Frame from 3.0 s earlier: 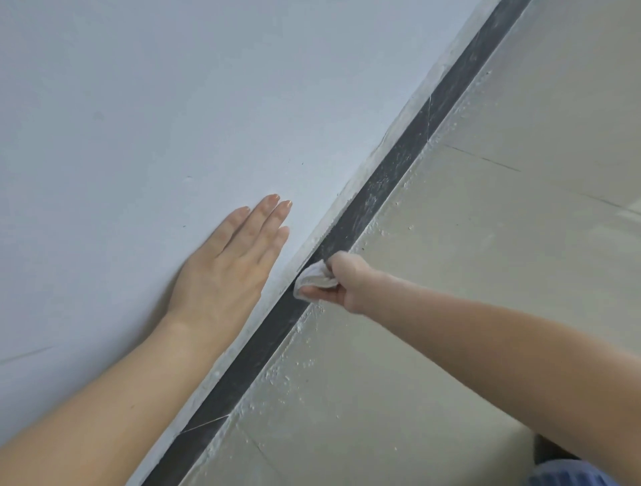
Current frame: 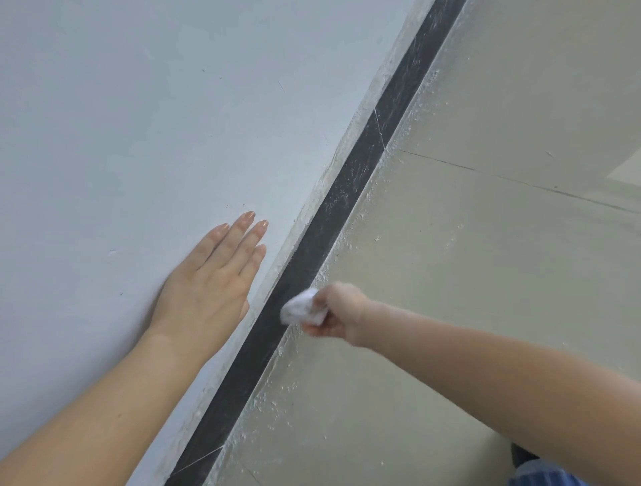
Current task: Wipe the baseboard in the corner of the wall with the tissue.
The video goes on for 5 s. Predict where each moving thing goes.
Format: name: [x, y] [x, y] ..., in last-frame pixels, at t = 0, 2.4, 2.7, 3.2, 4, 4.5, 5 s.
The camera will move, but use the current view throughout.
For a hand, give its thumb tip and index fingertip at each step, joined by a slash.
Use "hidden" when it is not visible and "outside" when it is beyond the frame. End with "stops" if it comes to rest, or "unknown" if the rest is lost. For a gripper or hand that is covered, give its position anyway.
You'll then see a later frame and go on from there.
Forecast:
crumpled white tissue: [303, 309] [349, 222] [354, 175] [333, 244] [358, 186] [369, 157] [413, 166]
left hand: [240, 283]/[254, 234] [291, 198]/[314, 147] [290, 200]/[312, 150] [291, 200]/[307, 149] [293, 195]/[298, 151] [291, 194]/[296, 150] [308, 195]/[317, 141]
right hand: [315, 310]/[309, 305] [360, 215]/[354, 215] [365, 172]/[356, 169] [345, 237]/[342, 236] [367, 174]/[362, 175] [381, 147]/[375, 146] [423, 162]/[424, 150]

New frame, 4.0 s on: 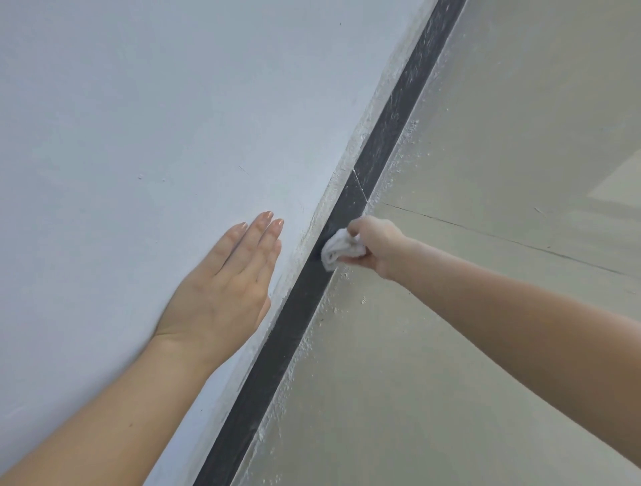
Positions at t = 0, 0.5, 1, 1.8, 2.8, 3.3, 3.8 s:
crumpled white tissue: [340, 248] [351, 218] [397, 230] [277, 390] [430, 152] [461, 42] [441, 49]
left hand: [265, 277]/[270, 225] [263, 274]/[268, 224] [281, 280]/[290, 219] [272, 236]/[285, 190] [294, 241]/[311, 199] [363, 22]/outside [387, 14]/outside
right hand: [350, 235]/[345, 236] [363, 208]/[357, 205] [409, 226]/[409, 214] [286, 385]/[278, 388] [435, 143]/[438, 152] [460, 29]/[462, 50] [441, 43]/[460, 47]

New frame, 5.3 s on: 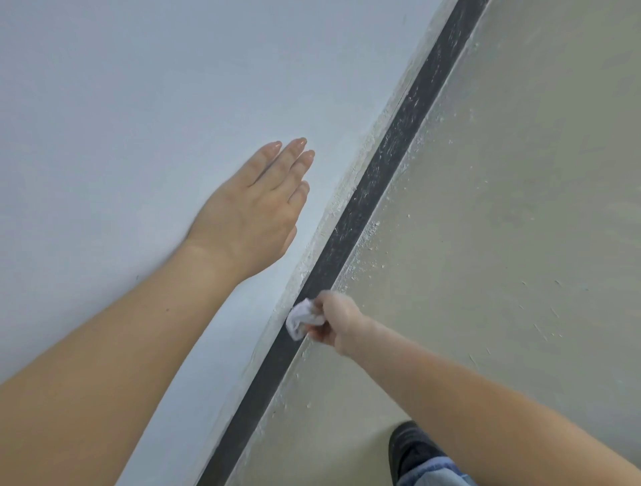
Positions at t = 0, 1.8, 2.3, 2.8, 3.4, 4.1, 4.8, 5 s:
crumpled white tissue: [303, 318] [340, 236] [342, 286] [399, 158] [378, 197] [387, 164] [397, 138] [442, 109]
left hand: [296, 205]/[302, 167] [299, 205]/[294, 182] [298, 204]/[293, 181] [306, 212]/[310, 176] [338, 143]/[343, 102] [341, 138]/[344, 99] [341, 141]/[341, 103] [343, 136]/[339, 106]
right hand: [313, 311]/[305, 312] [351, 233]/[347, 230] [354, 283]/[345, 281] [408, 147]/[403, 142] [391, 184]/[379, 184] [398, 159]/[396, 154] [406, 135]/[399, 129] [453, 112]/[444, 106]

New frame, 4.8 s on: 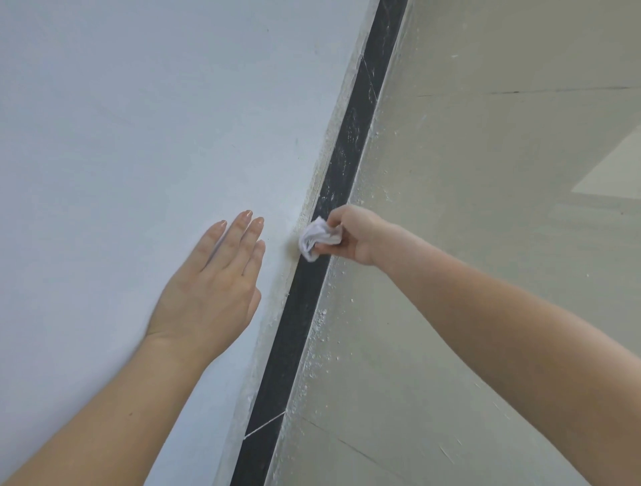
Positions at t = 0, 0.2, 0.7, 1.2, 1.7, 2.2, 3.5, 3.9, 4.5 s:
crumpled white tissue: [319, 238] [356, 200] [341, 208] [330, 275] [334, 246] [367, 163] [396, 147] [371, 174] [349, 188]
left hand: [251, 272]/[249, 230] [251, 269]/[248, 233] [271, 204]/[263, 169] [269, 205]/[264, 171] [268, 206]/[266, 173] [271, 199]/[269, 165] [336, 100]/[333, 58] [343, 89]/[345, 40] [352, 64]/[354, 38]
right hand: [326, 233]/[319, 229] [365, 203]/[358, 195] [349, 201]/[339, 198] [333, 261]/[329, 264] [342, 226]/[334, 233] [380, 162]/[377, 164] [401, 138]/[401, 153] [372, 153]/[379, 171] [352, 177]/[344, 186]

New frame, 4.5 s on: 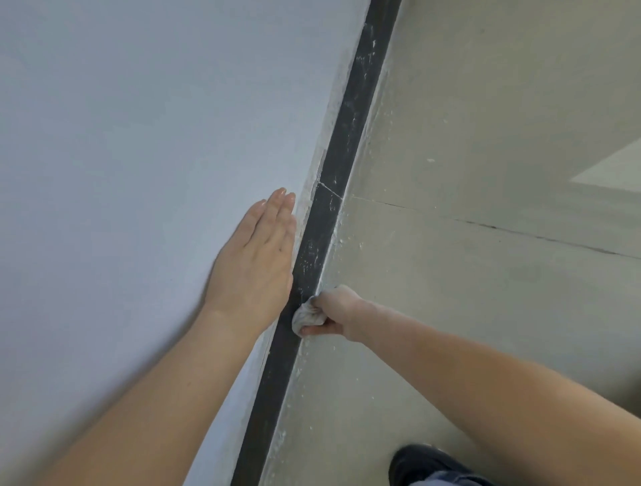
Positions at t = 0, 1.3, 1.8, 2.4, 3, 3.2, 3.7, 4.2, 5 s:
crumpled white tissue: [307, 316] [330, 251] [325, 233] [298, 355] [368, 172] [337, 270] [364, 148] [345, 155] [362, 115]
left hand: [294, 251]/[301, 195] [279, 256]/[293, 196] [280, 258]/[292, 198] [272, 262]/[292, 200] [274, 255]/[282, 198] [275, 256]/[285, 198] [275, 256]/[286, 198] [274, 261]/[284, 200] [312, 210]/[290, 147]
right hand: [310, 307]/[303, 306] [339, 251]/[325, 251] [336, 230]/[321, 227] [302, 352]/[299, 347] [375, 175]/[380, 170] [345, 263]/[336, 263] [374, 146]/[371, 145] [355, 152]/[343, 149] [363, 97]/[355, 105]

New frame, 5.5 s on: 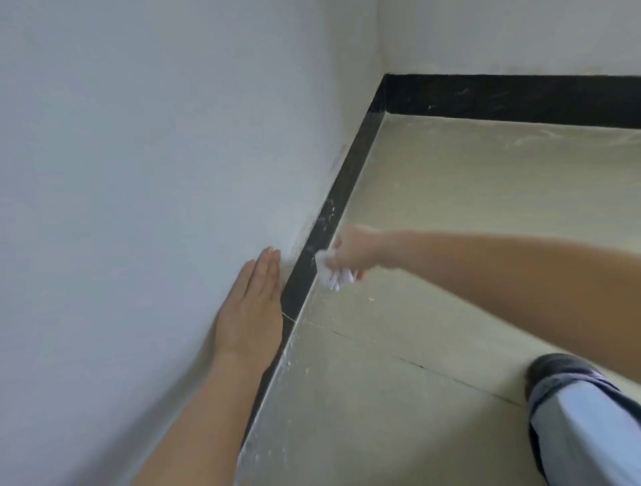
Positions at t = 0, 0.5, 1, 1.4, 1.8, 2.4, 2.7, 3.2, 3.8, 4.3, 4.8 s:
crumpled white tissue: [334, 270] [286, 339] [336, 261] [303, 273] [347, 223] [355, 185] [332, 263] [359, 184] [336, 229] [330, 217] [337, 217]
left hand: [276, 294]/[282, 248] [286, 260]/[292, 216] [292, 238]/[290, 208] [305, 211]/[316, 173] [309, 210]/[316, 178] [309, 208]/[303, 181] [321, 193]/[309, 166] [312, 192]/[313, 159] stops
right hand: [332, 260]/[339, 275] [291, 340]/[290, 331] [341, 259]/[344, 255] [311, 267]/[304, 266] [356, 221]/[347, 223] [361, 183]/[358, 181] [336, 253]/[332, 253] [366, 182]/[362, 184] [344, 222]/[336, 226] [336, 211]/[333, 210] [346, 208]/[341, 211]

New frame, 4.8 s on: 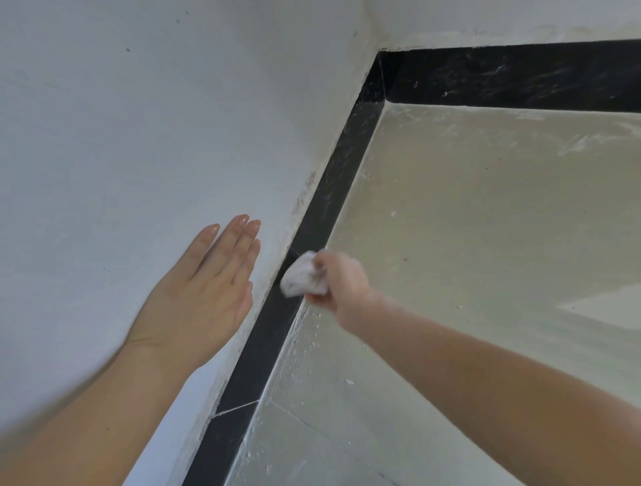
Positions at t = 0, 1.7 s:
crumpled white tissue: [303, 277] [364, 155]
left hand: [249, 274]/[247, 223] [309, 157]/[323, 111]
right hand: [314, 265]/[310, 265] [366, 141]/[360, 147]

